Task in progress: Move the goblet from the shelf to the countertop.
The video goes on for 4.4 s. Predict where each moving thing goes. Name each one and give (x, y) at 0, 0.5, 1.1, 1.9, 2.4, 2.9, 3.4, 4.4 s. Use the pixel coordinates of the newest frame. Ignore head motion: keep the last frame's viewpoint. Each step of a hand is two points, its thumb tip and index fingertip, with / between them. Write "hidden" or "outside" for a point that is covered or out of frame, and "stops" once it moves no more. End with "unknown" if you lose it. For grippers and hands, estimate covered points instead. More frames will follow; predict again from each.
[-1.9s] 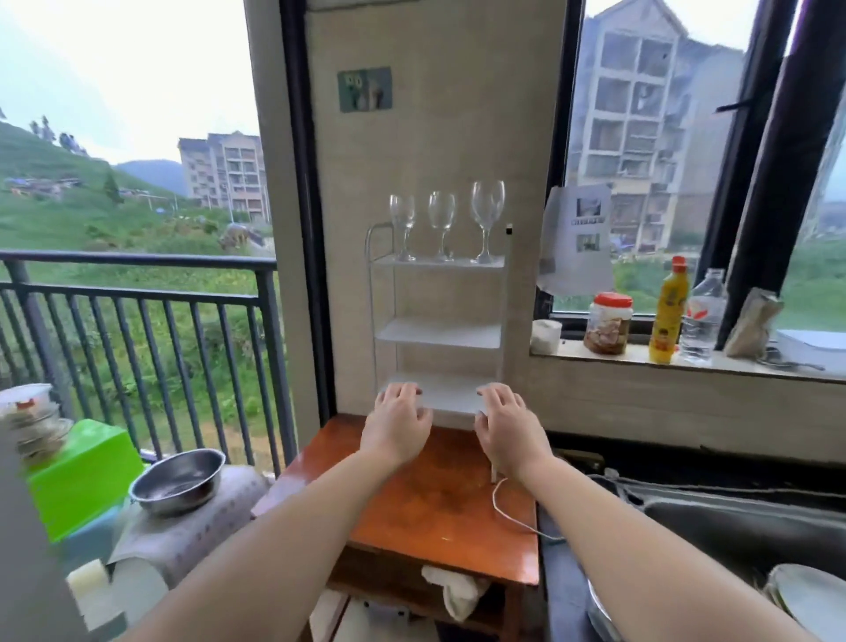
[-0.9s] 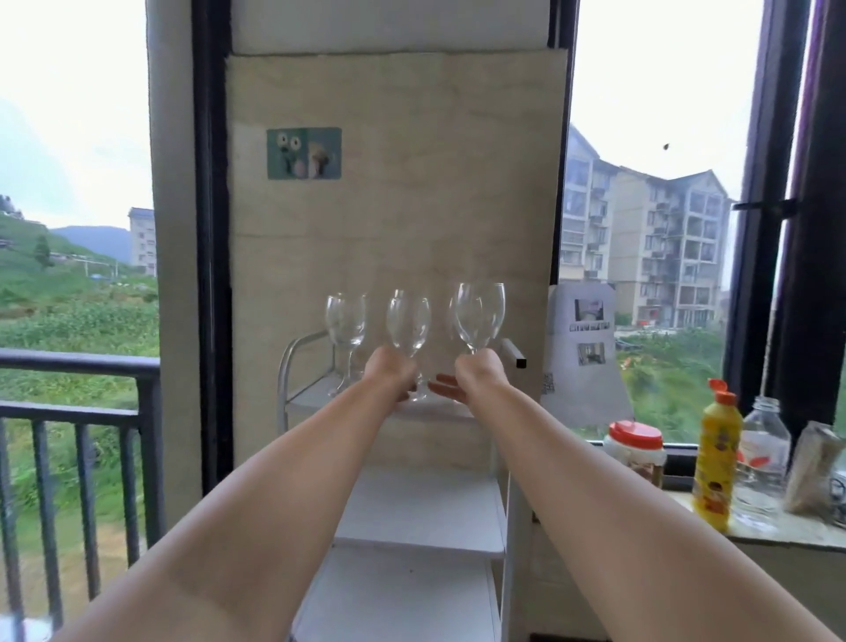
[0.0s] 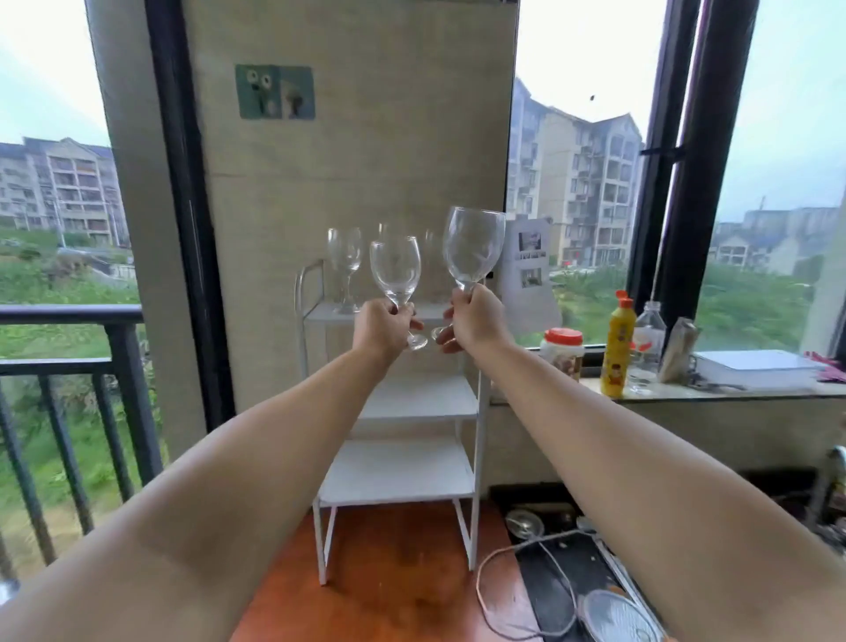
small clear goblet: (397, 278) (535, 491) hidden hidden hidden hidden hidden hidden
large clear goblet: (471, 259) (679, 504) hidden hidden hidden hidden hidden hidden
left hand: (406, 305)/(416, 322) (539, 513)/(552, 548) unknown
right hand: (462, 292)/(452, 302) (644, 525)/(628, 539) unknown

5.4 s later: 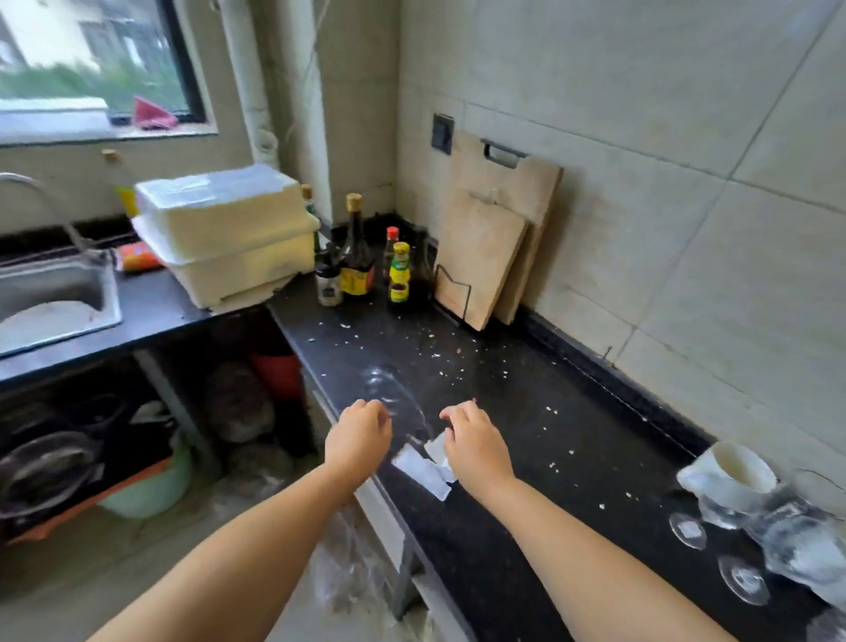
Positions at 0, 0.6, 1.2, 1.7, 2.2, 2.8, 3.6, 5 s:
left hand: (385, 412)/(383, 418) outside outside outside outside outside outside outside
right hand: (450, 425)/(443, 413) outside outside outside outside outside outside outside

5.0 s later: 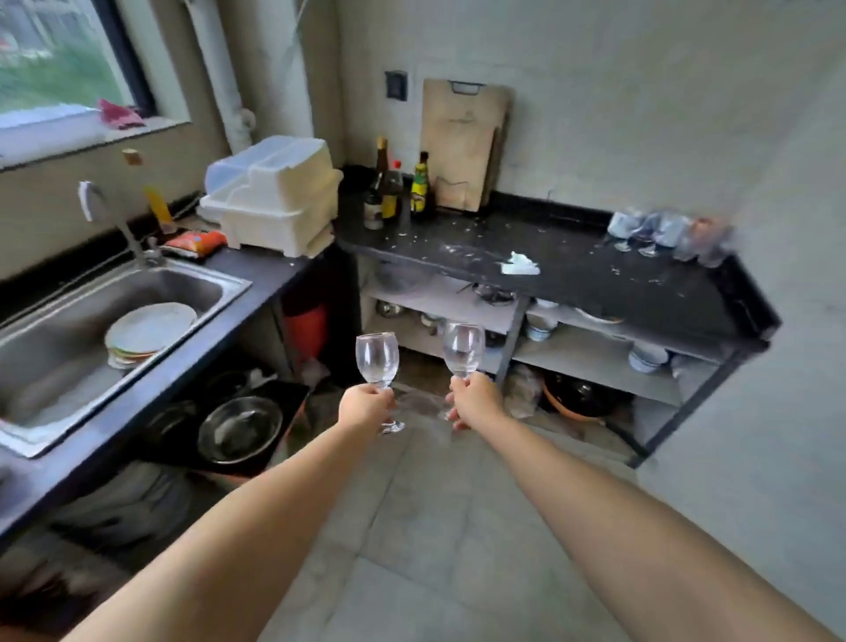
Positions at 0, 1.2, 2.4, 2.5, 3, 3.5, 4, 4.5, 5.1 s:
small clear goblet: (378, 369) (637, 241) (705, 249) (705, 251) (704, 255) (707, 251) (707, 251) hidden hidden
small clear goblet: (463, 360) (701, 255) (743, 256) (743, 258) (744, 260) (743, 260) (743, 260) hidden hidden
left hand: (387, 397)/(395, 405) (630, 261)/(632, 265) (698, 266)/(703, 266) (698, 269)/(704, 267) (701, 269)/(692, 270) (667, 261)/(658, 259) (561, 248)/(550, 238) (425, 321)/(400, 315) (140, 463)/(100, 471)
right hand: (458, 378)/(453, 391) (689, 271)/(680, 275) (724, 273)/(722, 276) (724, 277)/(721, 278) (728, 280)/(732, 283) (682, 267)/(682, 269) (593, 248)/(587, 243) (449, 297)/(437, 289) (177, 409)/(162, 403)

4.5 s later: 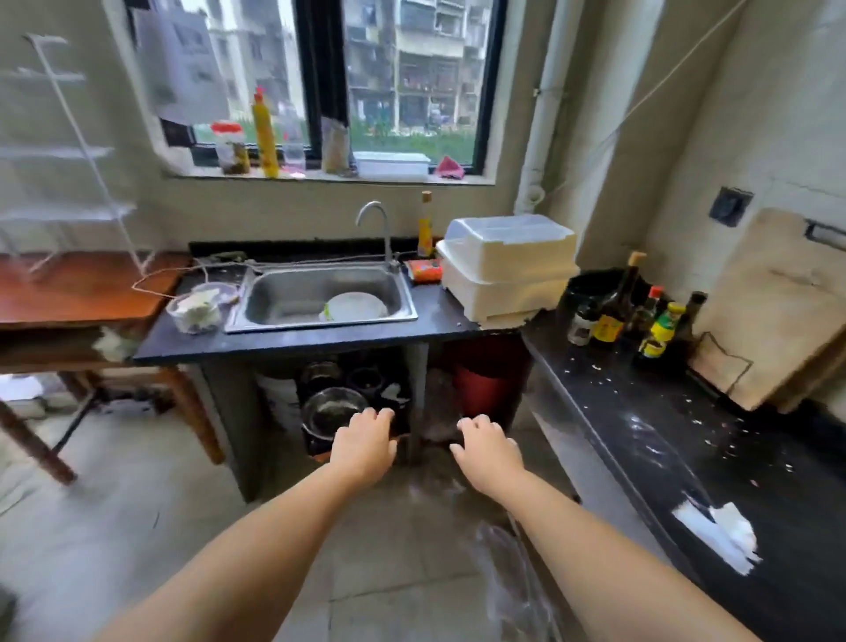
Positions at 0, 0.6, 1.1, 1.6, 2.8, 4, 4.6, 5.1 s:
small clear goblet: hidden outside outside outside outside outside (119, 321) (287, 426)
medium clear goblet: hidden outside outside outside outside (3, 165) (191, 348) (341, 507)
left hand: (395, 438)/(389, 412) (151, 356)/(144, 345) (9, 273)/(2, 259) outside outside outside (137, 355)/(120, 359) (287, 460)/(276, 465)
right hand: (452, 440)/(462, 424) (199, 345)/(209, 337) (51, 269)/(68, 266) outside (16, 50)/(7, 51) (17, 190)/outside (190, 371)/(177, 374) (330, 525)/(312, 525)

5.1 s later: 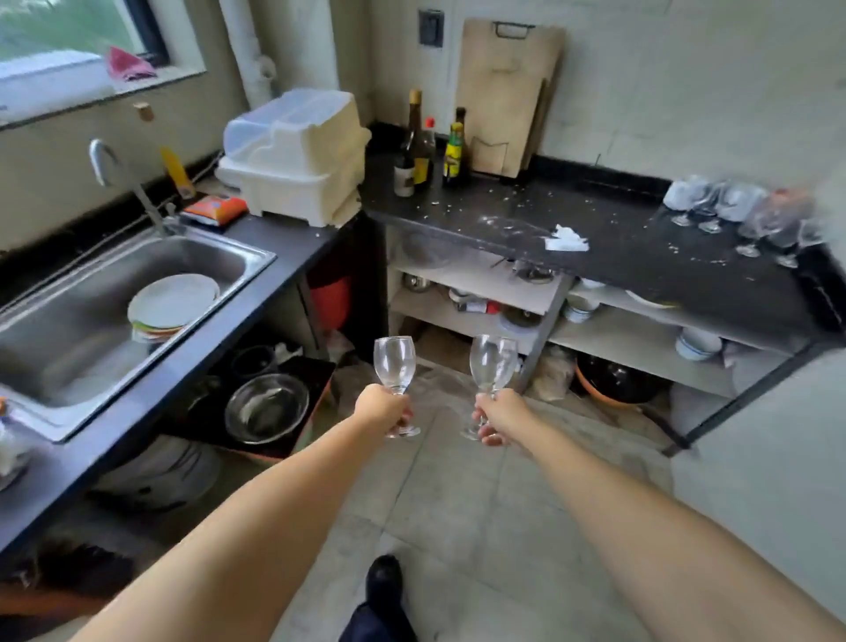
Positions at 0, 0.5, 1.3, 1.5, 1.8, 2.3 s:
small clear goblet: (395, 373) (540, 275) (699, 227) (701, 212) (704, 199) (698, 209)
medium clear goblet: (492, 373) (614, 296) (748, 249) (747, 229) (744, 221) (730, 224)
left hand: (399, 408)/(407, 413) (530, 305)/(534, 308) (686, 255)/(691, 253) (691, 240)/(696, 236) (699, 223)/(698, 221) (691, 229)/(695, 226)
right hand: (479, 400)/(478, 409) (597, 316)/(591, 321) (734, 262)/(724, 268) (734, 240)/(725, 247) (724, 230)/(720, 234) (713, 234)/(713, 231)

